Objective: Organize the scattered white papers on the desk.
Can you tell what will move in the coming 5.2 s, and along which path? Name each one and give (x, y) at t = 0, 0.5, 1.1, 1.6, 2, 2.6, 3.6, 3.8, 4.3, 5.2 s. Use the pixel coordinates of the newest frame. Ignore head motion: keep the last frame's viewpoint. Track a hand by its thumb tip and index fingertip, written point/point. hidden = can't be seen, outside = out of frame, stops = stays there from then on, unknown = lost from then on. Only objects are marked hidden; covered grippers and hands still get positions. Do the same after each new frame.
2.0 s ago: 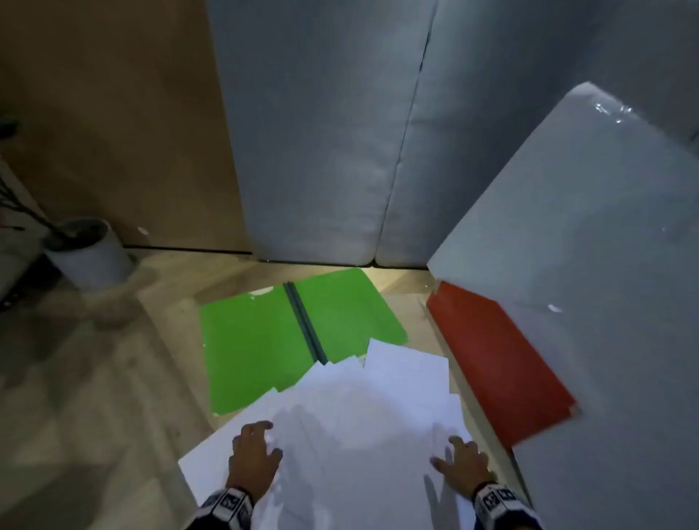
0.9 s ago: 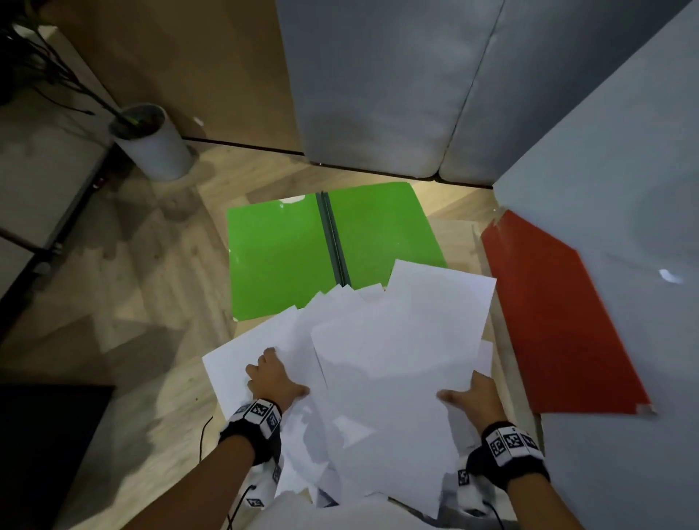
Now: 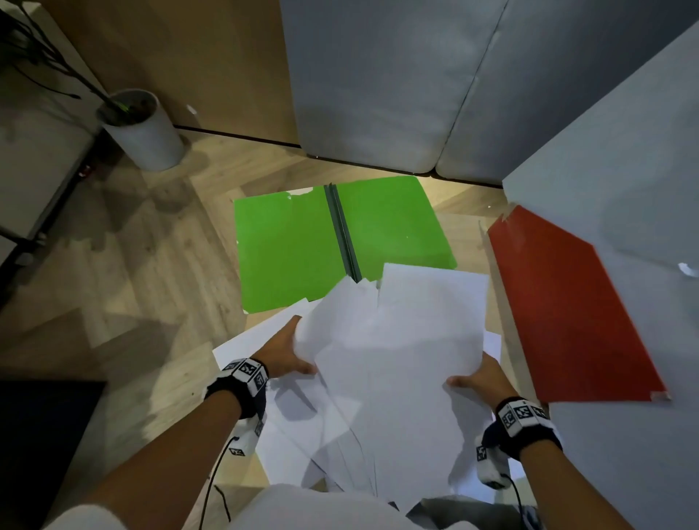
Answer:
white paper sheets: (388, 372) (387, 368) (396, 357) (395, 366) (391, 368) (389, 367) (406, 346) (402, 336) (401, 334) (401, 347)
left hand: (317, 370)/(311, 325) (337, 348)/(336, 322) (297, 349)/(298, 335) (279, 326)/(290, 301) (281, 309)/(301, 281) (309, 300)/(325, 277) (311, 328)/(285, 300) (327, 336)/(320, 309) (341, 326)/(334, 306) (322, 287)/(333, 283)
right hand: (446, 380)/(453, 355) (428, 367)/(434, 343) (461, 358)/(476, 362) (465, 361)/(473, 348) (458, 355)/(460, 342) (454, 361)/(459, 345) (464, 359)/(473, 356) (452, 355)/(466, 349) (442, 346)/(450, 341) (439, 345)/(446, 332)

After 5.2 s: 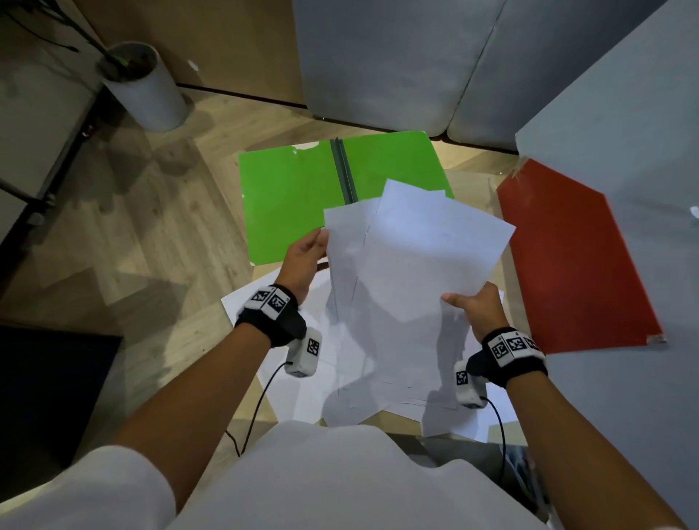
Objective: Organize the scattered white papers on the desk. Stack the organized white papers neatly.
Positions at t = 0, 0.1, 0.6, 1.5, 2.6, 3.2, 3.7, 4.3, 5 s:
white paper sheets: (404, 295) (407, 297) (409, 295) (399, 263) (397, 226) (390, 232) (375, 297) (423, 304) (417, 323)
left hand: (328, 234)/(339, 231) (324, 224)/(338, 227) (339, 234)/(340, 238) (362, 279)/(350, 249) (346, 242)/(339, 228) (339, 253)/(338, 239) (341, 304)/(340, 272) (292, 335)/(237, 337) (349, 313)/(308, 294)
right hand: (442, 296)/(449, 284) (444, 299)/(452, 286) (448, 304)/(455, 295) (429, 276)/(436, 264) (441, 254)/(443, 238) (431, 270)/(426, 253) (409, 302)/(410, 276) (462, 320)/(465, 297) (455, 342)/(464, 320)

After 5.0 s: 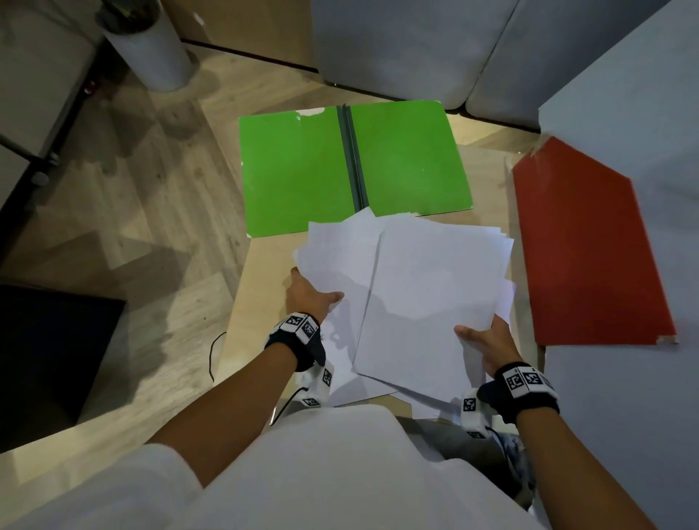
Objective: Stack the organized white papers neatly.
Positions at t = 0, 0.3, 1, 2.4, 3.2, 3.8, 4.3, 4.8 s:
white paper sheets: (415, 306) (411, 305) (359, 278) (388, 254) (388, 218) (383, 223) (337, 273) (326, 297)
left hand: (345, 292)/(305, 270) (339, 293)/(330, 283) (287, 243)/(283, 230) (339, 246)/(331, 230) (330, 239)/(324, 213) (335, 251)/(333, 233) (314, 281)/(314, 253) (297, 305)/(296, 282)
right hand: (453, 328)/(464, 305) (452, 327)/(459, 306) (477, 319)/(477, 301) (494, 246)/(439, 242) (434, 253)/(430, 237) (426, 265)/(427, 229) (441, 281)/(444, 275) (439, 311)/(498, 303)

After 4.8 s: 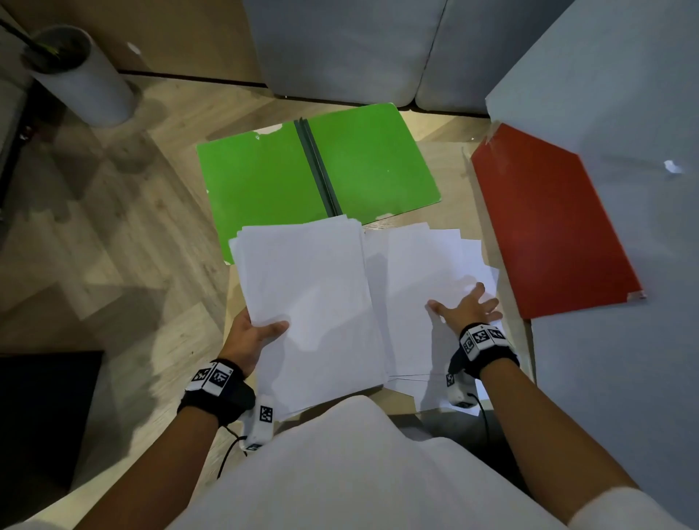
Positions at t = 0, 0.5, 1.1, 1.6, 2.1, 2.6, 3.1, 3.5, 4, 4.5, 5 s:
white paper sheets: (317, 311) (313, 311) (335, 312) (338, 310) (362, 261) (361, 283) (358, 301) (363, 296) (361, 295) (363, 273) (378, 160)
left hand: (290, 325)/(284, 302) (284, 326)/(279, 303) (286, 327)/(279, 305) (275, 327)/(266, 304) (331, 286)/(315, 255) (336, 281)/(344, 264) (332, 305)/(321, 275) (323, 301)/(320, 278) (327, 289)/(326, 274) (341, 273)/(321, 244) (324, 202)/(304, 183)
right hand: (427, 305)/(481, 287) (423, 310)/(477, 279) (426, 312)/(468, 301) (443, 303)/(459, 291) (417, 267)/(426, 240) (325, 294)/(348, 261) (393, 284)/(401, 263) (421, 281)/(420, 276) (402, 263)/(392, 269) (402, 274)/(402, 246) (420, 210)/(426, 201)

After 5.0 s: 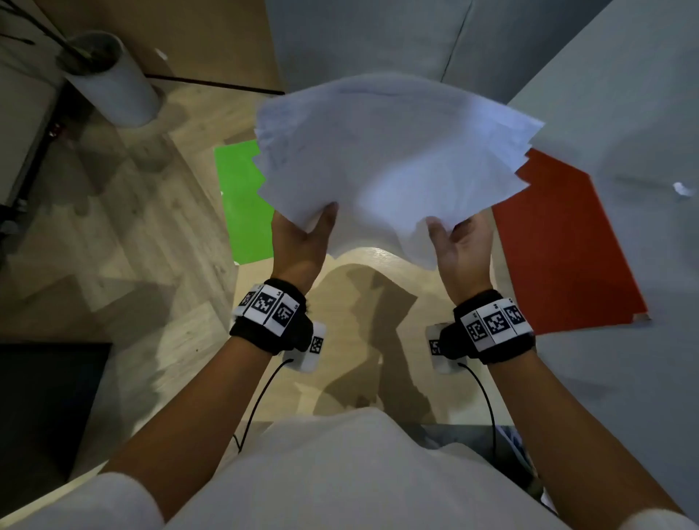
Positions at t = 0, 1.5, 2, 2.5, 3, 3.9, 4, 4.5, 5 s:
white paper sheets: (388, 169) (380, 242) (372, 242) (371, 250) (366, 240) (367, 254) (367, 253) (365, 243) (363, 248)
left hand: (333, 208)/(315, 189) (331, 252)/(320, 219) (325, 248)/(314, 214) (331, 250)/(320, 223) (323, 249)/(311, 223) (320, 279)/(314, 259) (320, 277)/(314, 259) (318, 255)/(307, 227) (315, 264)/(308, 244)
right hand: (427, 219)/(434, 211) (433, 245)/(443, 221) (421, 252)/(433, 221) (418, 253)/(424, 230) (410, 264)/(419, 231) (403, 280)/(411, 255) (404, 280)/(408, 260) (411, 255)/(417, 233) (406, 266)/(413, 243)

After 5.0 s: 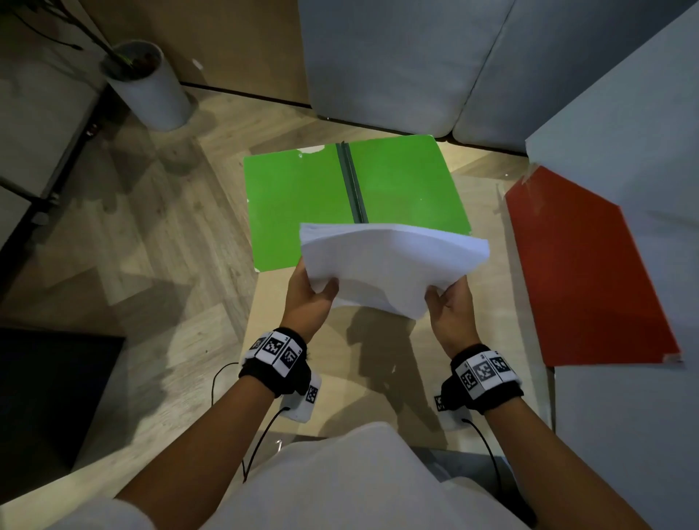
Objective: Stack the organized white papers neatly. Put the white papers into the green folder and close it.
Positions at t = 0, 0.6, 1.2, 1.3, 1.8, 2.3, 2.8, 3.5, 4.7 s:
white paper sheets: (384, 266) (379, 286) (388, 276) (389, 275) (395, 294) (402, 316) (400, 307) (396, 308) hidden
green folder: (354, 191) (354, 191) (354, 191) (354, 191) (349, 211) (339, 302) (338, 303) (341, 298) (401, 312)
left hand: (336, 278)/(330, 258) (344, 295)/(341, 261) (306, 259)/(303, 246) (289, 244)/(281, 234) (273, 273)/(245, 260) (234, 355)/(218, 327) (235, 366)/(207, 326) (326, 352)/(322, 313) (364, 385)/(389, 334)
right hand: (427, 286)/(435, 263) (417, 301)/(420, 268) (420, 294)/(421, 266) (421, 293)/(421, 265) (426, 310)/(424, 282) (434, 334)/(433, 305) (430, 328)/(433, 299) (424, 316)/(443, 307) (445, 392)/(453, 327)

